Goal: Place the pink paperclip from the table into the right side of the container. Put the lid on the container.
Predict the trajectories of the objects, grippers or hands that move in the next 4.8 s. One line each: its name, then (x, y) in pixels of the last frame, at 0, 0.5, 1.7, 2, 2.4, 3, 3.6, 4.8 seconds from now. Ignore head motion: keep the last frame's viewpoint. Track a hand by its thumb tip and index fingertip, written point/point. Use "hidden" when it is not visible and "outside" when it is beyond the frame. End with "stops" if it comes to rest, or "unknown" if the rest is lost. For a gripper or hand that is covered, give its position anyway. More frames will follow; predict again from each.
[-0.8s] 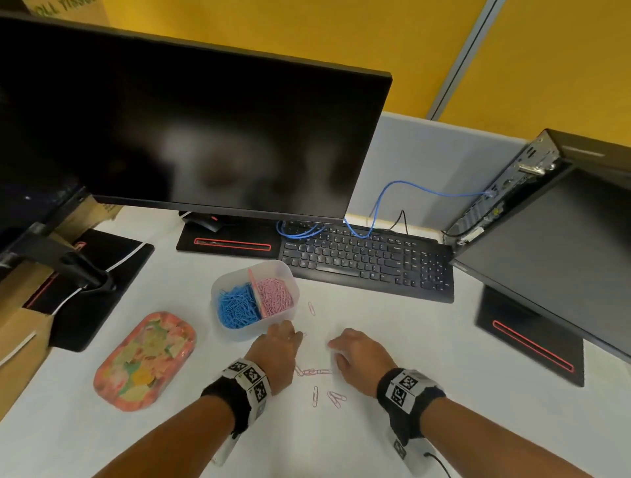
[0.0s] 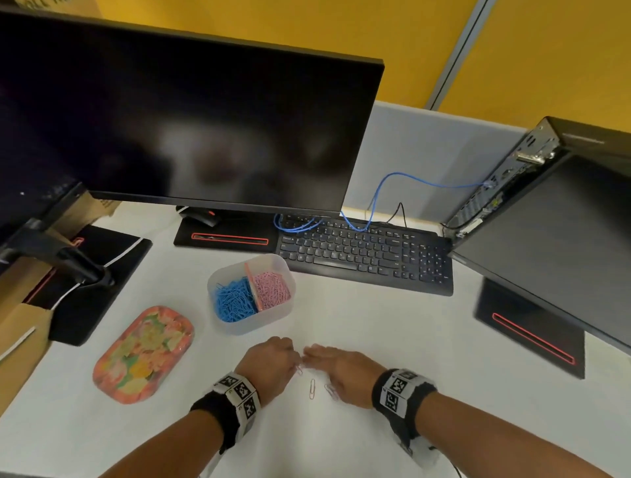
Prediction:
bunch of pink paperclips: (310, 375) (322, 375) (322, 375) (315, 362) (316, 350) hidden hidden hidden
colorful patterned container lid: (144, 354) (144, 354) (144, 354) (144, 354) (144, 354) (144, 354) (144, 354) (212, 281)
left hand: (296, 361)/(301, 360) (317, 391)/(311, 352) (311, 367)/(317, 367) (306, 358)/(310, 358) (305, 352)/(306, 344) (301, 354)/(304, 344) (271, 290)/(278, 290) (216, 323)/(192, 258)
right hand: (333, 373)/(300, 354) (334, 404)/(334, 355) (320, 379)/(319, 367) (324, 366)/(324, 364) (324, 346)/(323, 349) (265, 273)/(266, 260) (314, 369)/(298, 361) (296, 273)/(287, 276)

